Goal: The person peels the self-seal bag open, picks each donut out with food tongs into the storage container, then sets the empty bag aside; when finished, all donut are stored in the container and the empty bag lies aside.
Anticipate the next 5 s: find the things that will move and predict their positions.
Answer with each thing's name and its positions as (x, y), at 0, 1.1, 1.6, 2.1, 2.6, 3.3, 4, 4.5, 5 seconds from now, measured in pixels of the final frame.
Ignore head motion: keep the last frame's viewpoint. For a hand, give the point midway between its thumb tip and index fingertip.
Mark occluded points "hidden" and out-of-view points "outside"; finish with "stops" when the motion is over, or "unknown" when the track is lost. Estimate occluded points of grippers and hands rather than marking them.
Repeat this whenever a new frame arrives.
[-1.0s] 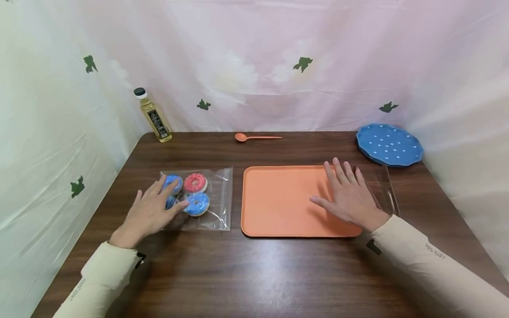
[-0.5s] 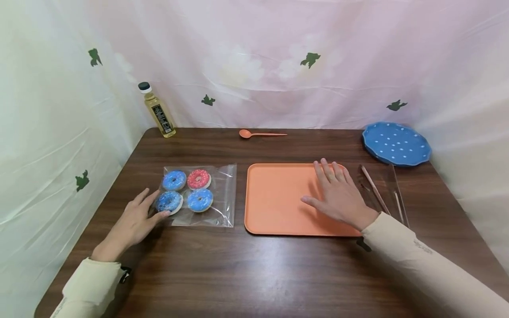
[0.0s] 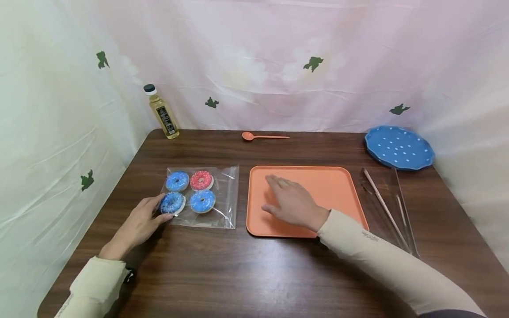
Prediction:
right hand: (268, 192) (230, 226) (234, 221) (236, 213) (243, 208) (231, 205) (228, 199) (234, 205) (231, 199)

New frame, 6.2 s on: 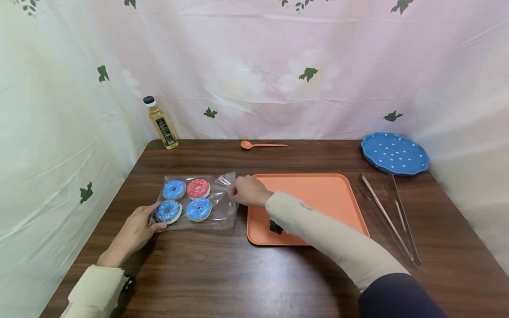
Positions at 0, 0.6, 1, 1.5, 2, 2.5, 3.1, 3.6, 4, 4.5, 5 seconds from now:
left hand: (163, 215) (160, 215) (158, 215) (159, 215) (159, 216) (158, 216) (158, 216) (160, 202) (169, 193) (171, 196) (174, 198)
right hand: (233, 201) (229, 198) (233, 194) (228, 191) (237, 190) (229, 184) (239, 182) (238, 189) (240, 194) stops

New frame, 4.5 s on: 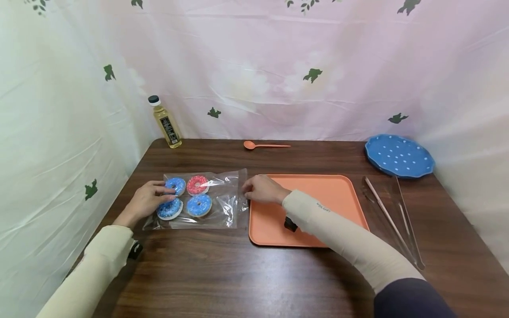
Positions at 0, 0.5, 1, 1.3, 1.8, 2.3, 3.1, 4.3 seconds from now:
metal food tongs: (396, 221) (396, 221) (396, 221) (396, 221) (396, 221) (396, 221) (393, 220) (375, 187)
left hand: (175, 195) (177, 198) (175, 198) (169, 194) stops
right hand: (245, 195) (244, 195) (244, 196) (245, 195) (250, 193) (297, 207) (403, 228) (394, 200)

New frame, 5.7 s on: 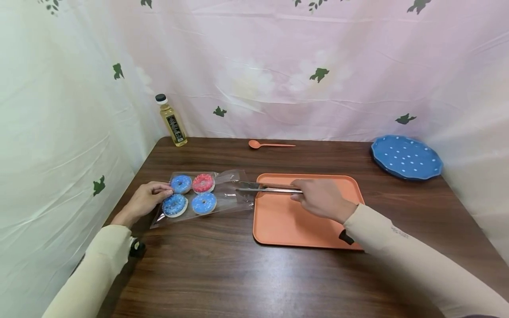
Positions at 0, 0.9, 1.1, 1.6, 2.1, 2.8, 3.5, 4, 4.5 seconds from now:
metal food tongs: (272, 188) (241, 187) (241, 187) (244, 192) (241, 198) (263, 195) (261, 194) (282, 192) (304, 193)
blue sprinkled donut: (204, 204) (204, 204) (204, 204) (204, 204) (202, 204) (220, 198) (224, 197) (242, 191) (262, 189)
right hand: (295, 194) (262, 189) (262, 190) (266, 197) (262, 204) (279, 199) (277, 198) (298, 199) (321, 201)

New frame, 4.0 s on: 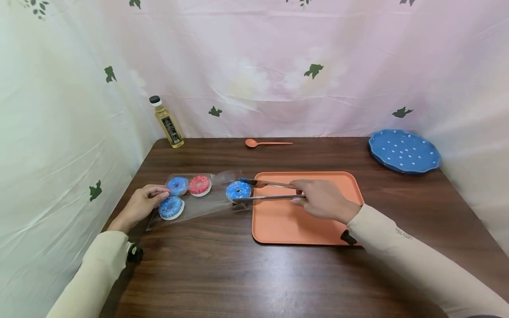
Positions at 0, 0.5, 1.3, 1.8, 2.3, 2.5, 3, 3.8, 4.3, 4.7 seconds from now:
metal food tongs: (278, 191) (300, 191) (322, 191) (329, 190) (334, 189) (334, 189) (322, 183) (273, 192) (252, 193) (240, 190)
blue sprinkled donut: (239, 191) (258, 188) (281, 184) (287, 183) stops
right hand: (295, 197) (318, 199) (340, 200) (346, 200) (351, 198) (351, 196) (338, 193) (290, 197) (267, 197) (256, 197)

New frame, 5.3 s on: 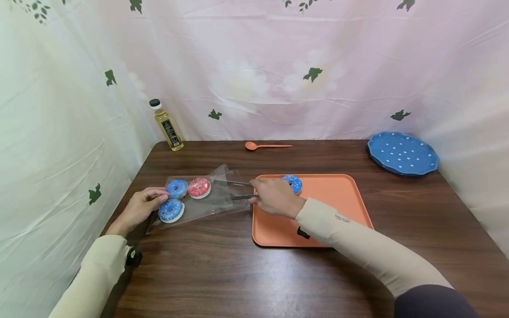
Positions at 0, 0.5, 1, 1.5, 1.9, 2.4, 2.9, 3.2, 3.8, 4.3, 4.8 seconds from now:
metal food tongs: (239, 191) (238, 193) (232, 189) (237, 191) (252, 199) (250, 197) (264, 192) (281, 191) (310, 190) (333, 190) (359, 192)
red sprinkled donut: (200, 187) (200, 187) (197, 185) (199, 190) (209, 201) (215, 199) (224, 191) (239, 188) (266, 182) (289, 178) (314, 177)
right hand: (252, 193) (256, 196) (250, 200) (252, 197) (268, 206) (264, 202) (276, 200) (292, 196) (326, 199) (351, 201) (376, 203)

